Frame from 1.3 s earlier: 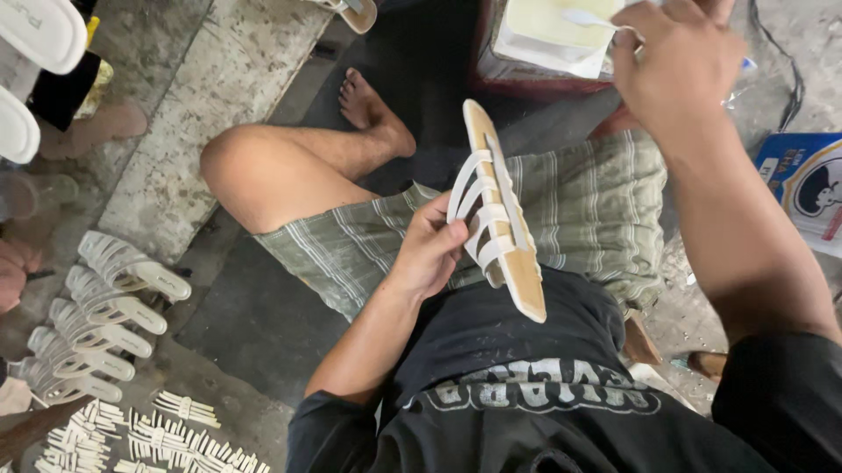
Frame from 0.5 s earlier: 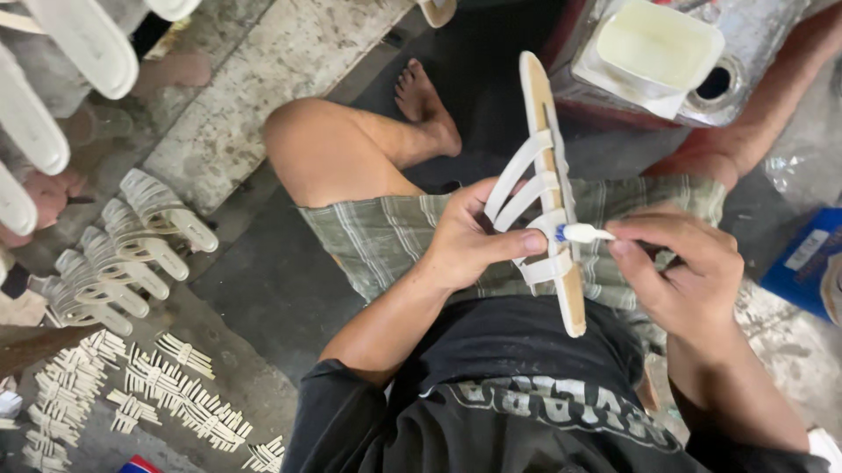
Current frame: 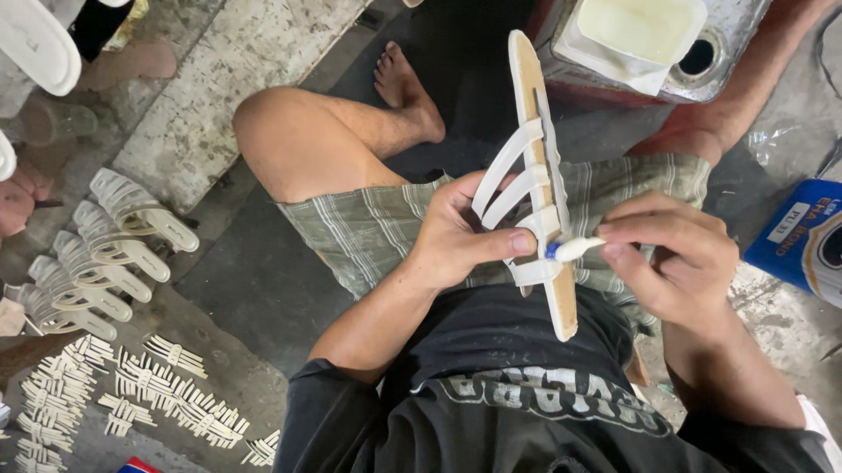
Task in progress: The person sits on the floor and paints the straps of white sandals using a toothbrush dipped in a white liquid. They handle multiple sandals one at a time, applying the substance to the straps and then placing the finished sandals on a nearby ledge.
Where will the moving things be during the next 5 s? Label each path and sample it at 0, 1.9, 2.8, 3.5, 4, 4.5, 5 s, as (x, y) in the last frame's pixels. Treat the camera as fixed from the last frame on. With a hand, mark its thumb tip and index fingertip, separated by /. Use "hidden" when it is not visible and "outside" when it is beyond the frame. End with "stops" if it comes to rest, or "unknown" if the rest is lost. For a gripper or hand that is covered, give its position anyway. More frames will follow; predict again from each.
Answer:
white and blue toothbrush: (608, 240) hidden hidden (560, 37) (830, 139) outside outside
white strappy sandal with tan underside: (535, 188) (516, 270) (322, 346) outside outside outside outside
right hand: (609, 240)/(614, 229) (479, 89)/(471, 79) (460, 204)/(449, 151) (502, 70)/(539, 58) (752, 131)/(769, 152) (776, 148)/(787, 175) (789, 127)/(803, 145)

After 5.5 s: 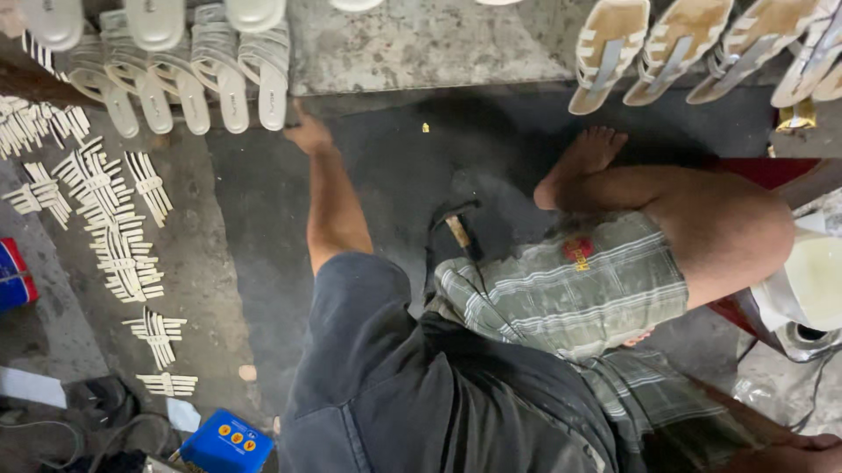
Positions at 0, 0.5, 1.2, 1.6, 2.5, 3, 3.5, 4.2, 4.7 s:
white and blue toothbrush: hidden hidden hidden (722, 444) outside outside outside (723, 427) (754, 358)
white strappy sandal with tan underside: (268, 76) (247, 159) (331, 334) (604, 349) (740, 433) (727, 460) (677, 446) (611, 424) (624, 395)
left hand: (286, 84)/(275, 111) (239, 182)/(229, 171) (338, 320)/(325, 288) (556, 420)/(569, 386) (593, 463)/(604, 431) (575, 469)/(593, 438) (591, 426)/(608, 385) (595, 330)/(615, 331) (577, 387)/(588, 306)
right hand: (811, 415)/(809, 423) (811, 407)/(798, 403) (792, 416)/(770, 416) (680, 450)/(703, 422) outside/(689, 403) outside/(660, 433) outside/(647, 458) (717, 441)/(735, 440) (743, 360)/(746, 343)

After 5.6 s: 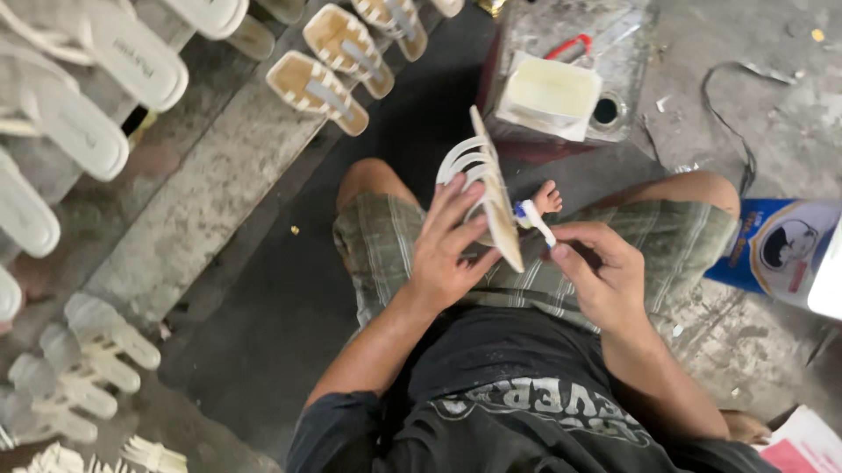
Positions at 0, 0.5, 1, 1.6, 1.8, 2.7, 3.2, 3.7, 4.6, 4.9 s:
white and blue toothbrush: (550, 238) (565, 234) (561, 259) (569, 250) (564, 260) (587, 262) (596, 271) (597, 119) (573, 202) (571, 233)
white strappy sandal with tan underside: (489, 188) (493, 190) (490, 189) (510, 219) (521, 242) (535, 271) (538, 298) (495, 275) (482, 268) (511, 263)
left hand: (504, 246)/(485, 213) (512, 251)/(505, 232) (509, 252)/(500, 241) (525, 279)/(511, 236) (531, 293)/(507, 227) (535, 326)/(513, 218) (524, 328)/(518, 213) (446, 218)/(497, 211) (444, 209)/(462, 182) (486, 231)/(500, 177)
right hand: (556, 248)/(555, 233) (568, 238)/(570, 226) (564, 259)/(568, 247) (566, 255)/(574, 246) (562, 262)/(569, 252) (587, 259)/(596, 250) (604, 264)/(610, 255) (611, 138)/(612, 123) (581, 204)/(581, 192) (569, 236)/(572, 227)

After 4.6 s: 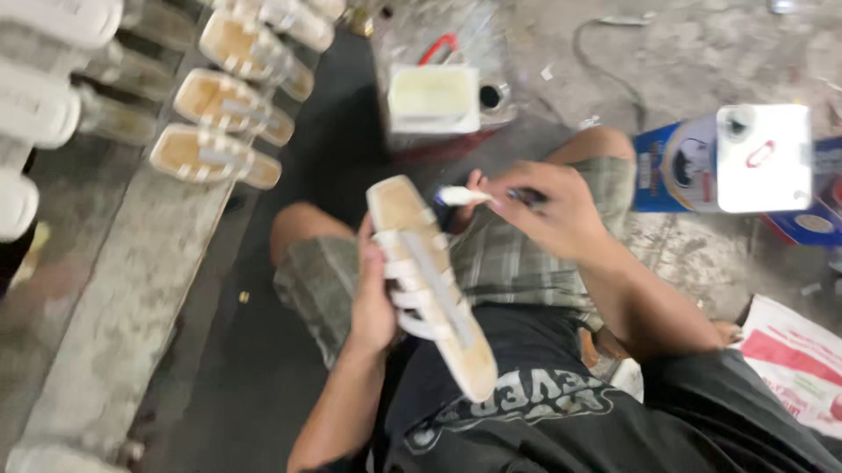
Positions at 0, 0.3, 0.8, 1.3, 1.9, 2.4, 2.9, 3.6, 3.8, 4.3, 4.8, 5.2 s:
white and blue toothbrush: (492, 197) (497, 230) (489, 245) (490, 254) (501, 254) (480, 284) (491, 88) (489, 187) (477, 243) (484, 256) (483, 243) (497, 262)
white strappy sandal with tan underside: (428, 286) (440, 284) (431, 289) (431, 292) (437, 291) (409, 268) (451, 316) (428, 279) (439, 281) (436, 282) (435, 293) (427, 283)
left hand: (369, 243)/(385, 207) (403, 262)/(407, 200) (402, 267)/(403, 205) (402, 271)/(401, 210) (411, 276)/(408, 213) (346, 235)/(378, 197) (396, 284)/(428, 236) (386, 258)/(380, 210) (408, 265)/(393, 211) (408, 262)/(391, 209) (416, 280)/(401, 221) (409, 281)/(390, 222)
right hand: (500, 197)/(496, 185) (497, 233)/(496, 224) (490, 240)/(492, 234) (491, 246)/(495, 240) (504, 253)/(504, 246) (486, 279)/(481, 271) (492, 98)/(485, 93) (494, 192)/(486, 180) (484, 243)/(479, 235) (487, 250)/(482, 244) (489, 245)/(487, 235) (499, 261)/(497, 254)

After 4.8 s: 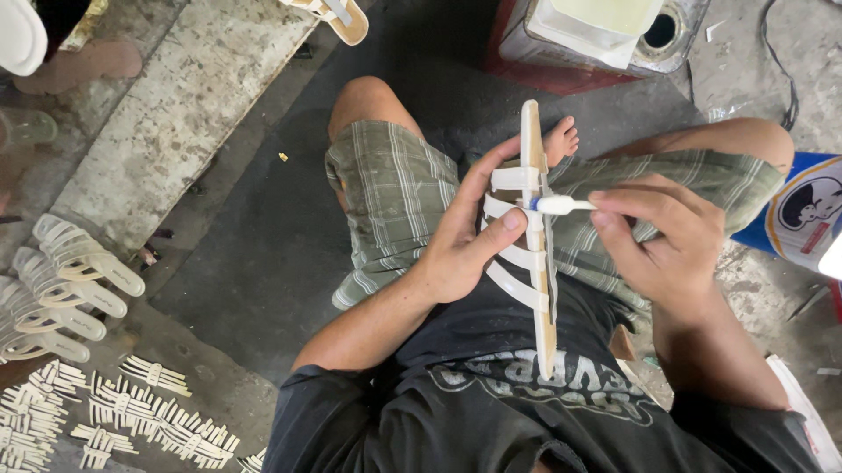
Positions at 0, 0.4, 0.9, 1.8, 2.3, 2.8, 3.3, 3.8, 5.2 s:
white and blue toothbrush: (592, 205) (595, 231) (669, 34) (587, 202) (592, 228) (621, 173) (653, 18) (583, 220) (602, 244)
white strappy sandal with tan underside: (531, 239) (527, 225) (524, 223) (532, 214) (526, 214) (531, 254) (497, 224) (510, 193) (502, 188)
left hand: (520, 217)/(523, 144) (512, 216)/(508, 141) (492, 190)/(499, 140) (522, 220)/(493, 122) (517, 215)/(488, 125) (521, 270)/(516, 160) (482, 234)/(462, 148) (511, 238)/(458, 118) (515, 234)/(449, 118)
right hand: (596, 209)/(604, 198) (597, 231)/(602, 222) (685, 57)/(685, 40) (590, 208)/(592, 195) (596, 228)/(600, 217) (625, 169)/(631, 163) (659, 32)/(656, 28) (591, 220)/(592, 205) (605, 241)/(609, 232)

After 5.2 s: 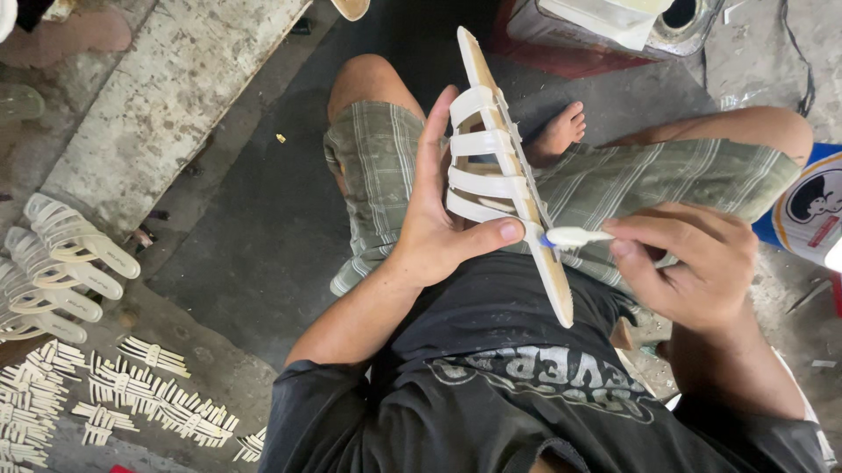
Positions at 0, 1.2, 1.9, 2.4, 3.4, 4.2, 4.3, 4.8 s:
white and blue toothbrush: (609, 236) (731, 190) (715, 26) (583, 192) (599, 202) (639, 153) (636, 158) (634, 178)
white strappy sandal with tan underside: (507, 177) (574, 129) (505, 120) (525, 123) (549, 140) (562, 206) (557, 213) (547, 219)
left hand: (519, 226)/(451, 101) (560, 157)/(558, 97) (513, 155)/(482, 108) (525, 164)/(527, 183) (539, 177)/(540, 119) (552, 228)/(577, 133) (552, 227)/(574, 127) (539, 218)/(557, 115)
right hand: (612, 234)/(617, 225) (643, 166)/(666, 164) (712, 29)/(710, 11) (589, 195)/(589, 177) (598, 204)/(606, 192) (634, 161)/(652, 146) (635, 161)/(654, 148) (640, 173)/(657, 167)

